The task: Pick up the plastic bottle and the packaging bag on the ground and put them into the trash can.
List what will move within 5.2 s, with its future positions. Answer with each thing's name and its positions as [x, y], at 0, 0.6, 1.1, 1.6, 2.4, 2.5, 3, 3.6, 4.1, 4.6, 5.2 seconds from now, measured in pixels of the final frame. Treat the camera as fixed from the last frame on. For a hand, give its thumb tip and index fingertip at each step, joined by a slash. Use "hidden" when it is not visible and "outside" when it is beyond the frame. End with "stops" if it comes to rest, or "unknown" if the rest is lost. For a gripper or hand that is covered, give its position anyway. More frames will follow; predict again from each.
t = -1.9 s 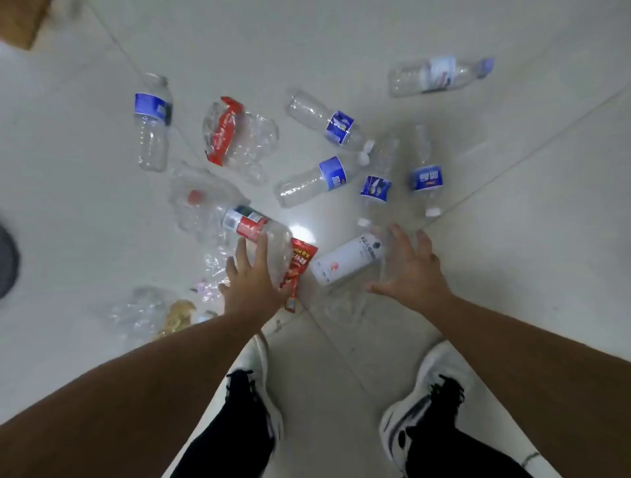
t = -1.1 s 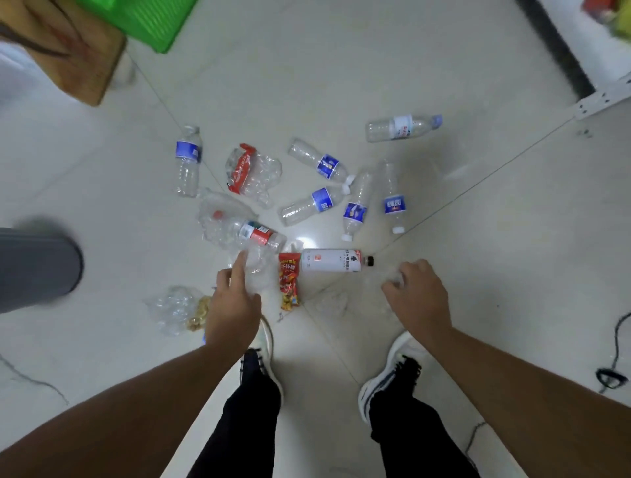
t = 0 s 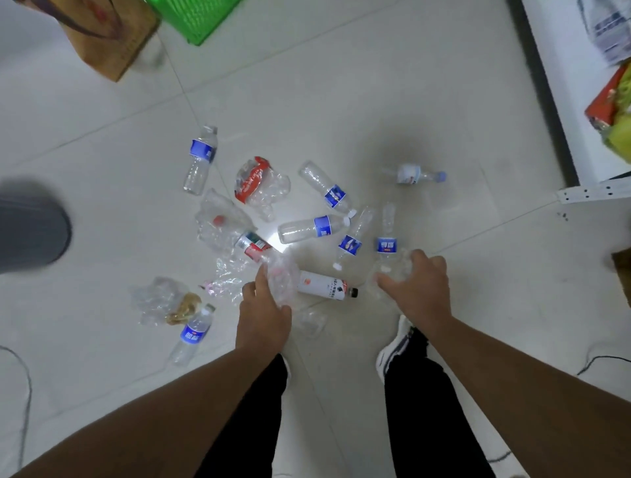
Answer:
white-label bottle with black cap: [324, 287] [324, 292] [324, 276] [192, 307] outside outside hidden hidden outside outside hidden
clear bottle with blue label: [387, 239] [386, 236] [412, 233] [392, 274] outside hidden hidden hidden outside outside hidden
crumpled clear plastic bag: [282, 279] [330, 289] [324, 277] [195, 314] outside outside hidden hidden outside outside hidden
thin transparent plastic bag: [388, 276] hidden hidden hidden hidden hidden hidden hidden hidden outside outside
left hand: [284, 308]/[263, 264] [312, 307]/[316, 278] [300, 305]/[298, 270] [146, 376]/[128, 293] outside outside unknown
right hand: [375, 277]/[402, 265] [371, 253]/[394, 242] [391, 270]/[423, 250] [353, 360]/[412, 304] unknown

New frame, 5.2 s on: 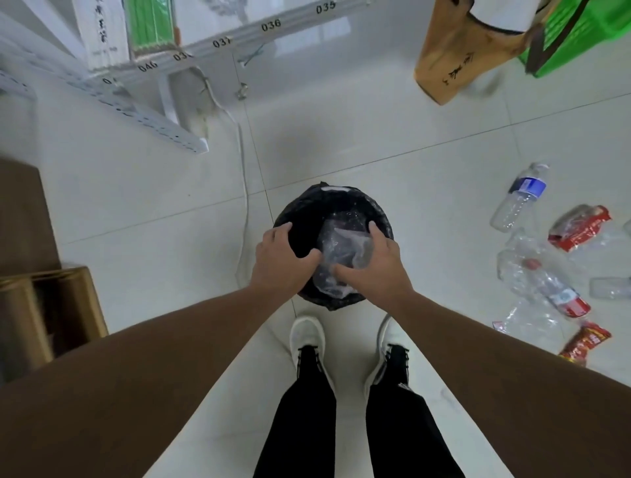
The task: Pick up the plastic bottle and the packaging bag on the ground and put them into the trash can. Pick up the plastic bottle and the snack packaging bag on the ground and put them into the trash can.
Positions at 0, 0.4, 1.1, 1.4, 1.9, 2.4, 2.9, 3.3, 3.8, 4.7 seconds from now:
thin transparent plastic bag: [344, 254] [344, 251] [332, 246] stops
clear bottle with blue label: [478, 378] [478, 378] [478, 378] [478, 378] [478, 378] [482, 372] [574, 458] outside outside outside
clear bag with brown food scraps: [464, 345] [464, 345] [464, 345] [464, 345] [464, 345] [466, 349] [512, 359] [584, 354] [564, 350] [545, 326]
large clear plastic bag: [525, 264] [525, 264] [525, 264] [525, 264] [525, 264] [525, 264] [525, 264] [525, 264] [525, 264] [546, 330]
small clear plastic wrapper: [599, 384] [599, 384] [599, 384] [599, 384] [599, 384] [599, 384] [599, 384] [599, 384] [599, 384] outside
left hand: [316, 250]/[289, 225] [306, 257]/[286, 230] [374, 325]/[351, 280] [473, 403]/[439, 341] [546, 439]/[541, 374] [446, 354]/[476, 334] [505, 357]/[517, 344] [581, 359]/[594, 341] [578, 363]/[573, 343] [558, 329]/[560, 324]
right hand: [332, 268]/[373, 219] [335, 280]/[367, 237] [452, 397]/[483, 352] outside/[581, 453] outside [466, 374]/[490, 379] [550, 464]/[576, 473] outside outside [625, 423]/outside

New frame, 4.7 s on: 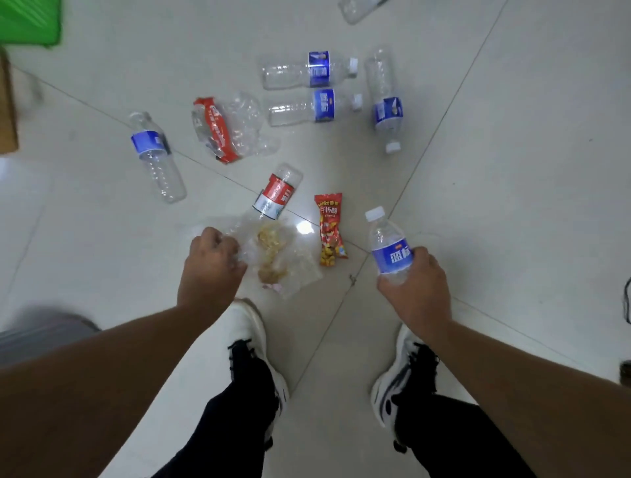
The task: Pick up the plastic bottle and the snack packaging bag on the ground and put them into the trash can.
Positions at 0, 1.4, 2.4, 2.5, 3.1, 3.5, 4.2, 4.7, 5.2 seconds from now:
clear bottle with blue label: [391, 254] outside outside outside outside stops
clear bag with brown food scraps: [268, 254] outside outside outside outside stops
large clear plastic bag: [271, 258] outside outside outside outside stops
small clear plastic wrapper: [426, 244] hidden hidden hidden outside outside hidden hidden hidden
left hand: [236, 267]/[231, 261] outside outside outside outside outside outside outside [49, 421]/[57, 341]
right hand: [380, 283]/[405, 268] outside outside outside outside outside outside outside/[135, 443] [285, 419]/[376, 315]

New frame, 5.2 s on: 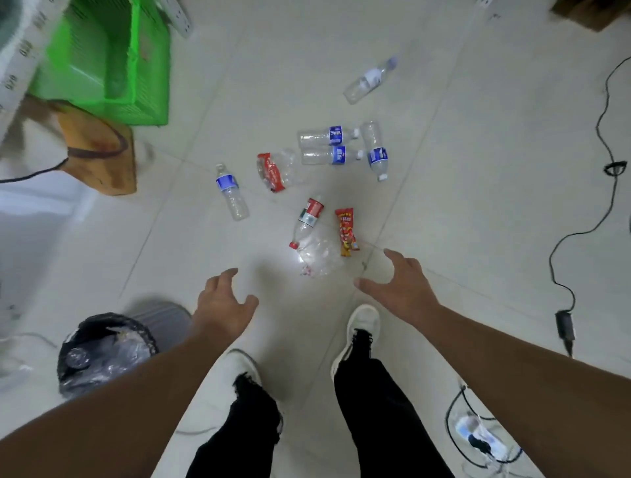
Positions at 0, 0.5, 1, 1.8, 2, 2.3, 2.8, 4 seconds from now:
red-label bottle with red cap: [308, 221] [308, 221] [312, 213] [249, 217] [230, 217] [218, 209] [231, 192] [208, 200]
red snack wrapper: [346, 231] [346, 231] [346, 225] [367, 222] [356, 202] [332, 182] [276, 179] [302, 162]
clear packaging bag with red stripe: [276, 172] [276, 172] [276, 172] [276, 172] [276, 172] [276, 172] [268, 166] [294, 148]
left hand: [252, 298]/[237, 275] [286, 233]/[279, 203] [316, 226]/[304, 203] [265, 221]/[244, 203] [246, 219]/[222, 205] [225, 202]/[201, 196] [239, 185]/[217, 183] [203, 202]/[171, 164]
right hand: [354, 280]/[384, 250] [363, 246]/[396, 230] [336, 230]/[356, 219] [357, 226]/[367, 221] [345, 206]/[357, 199] [317, 187]/[322, 180] [266, 178]/[270, 165] [287, 160]/[284, 134]

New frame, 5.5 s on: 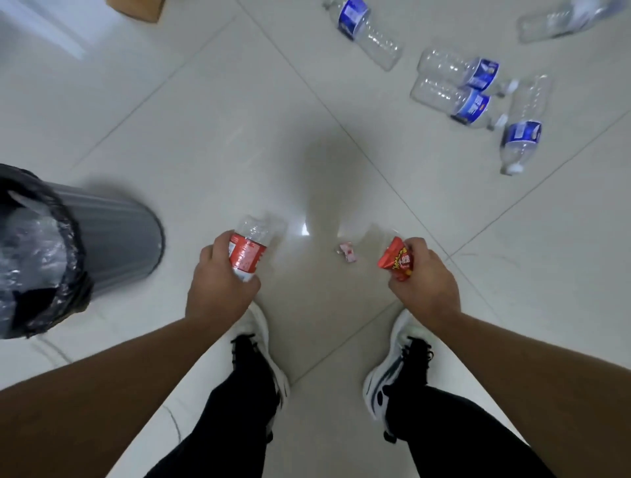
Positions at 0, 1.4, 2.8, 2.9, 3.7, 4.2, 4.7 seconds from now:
red-label bottle with red cap: [246, 254] outside outside outside stops
red snack wrapper: [397, 258] outside outside outside outside outside outside
small clear plastic bag: [380, 244] outside [43, 243] [38, 242] [66, 234] [80, 234] [80, 234]
left hand: [255, 279]/[237, 236] outside outside outside outside outside outside
right hand: [394, 278]/[404, 252] outside outside outside outside outside [104, 319]/[199, 239]

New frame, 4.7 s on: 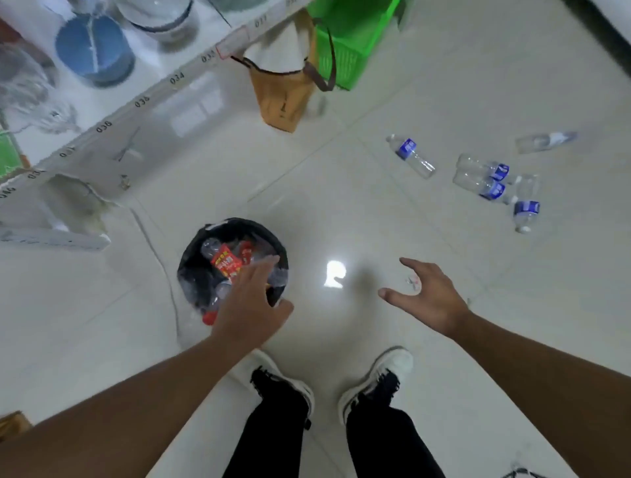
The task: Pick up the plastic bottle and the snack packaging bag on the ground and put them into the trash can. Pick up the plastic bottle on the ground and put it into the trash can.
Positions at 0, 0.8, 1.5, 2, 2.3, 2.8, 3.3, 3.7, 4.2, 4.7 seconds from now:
small pink wrapper: [413, 283] [413, 283] [416, 275] [449, 282] [461, 284] [443, 292] [512, 264] [607, 224] [576, 197] hidden
left hand: [284, 303]/[277, 262] [428, 260]/[426, 220] [389, 250]/[393, 232] [397, 235]/[397, 217] [411, 239]/[411, 222] [392, 244]/[395, 228] [447, 210]/[448, 187] [503, 164]/[496, 142] [448, 149]/[451, 131] [413, 165]/[423, 156]
right hand: [382, 292]/[400, 261] [512, 308]/[525, 289] [414, 275]/[420, 270] [430, 289]/[432, 285] [448, 294]/[460, 288] [437, 294]/[439, 293] [530, 271]/[528, 272] [588, 217]/[600, 236] [559, 195]/[569, 204] [512, 205]/[529, 210]

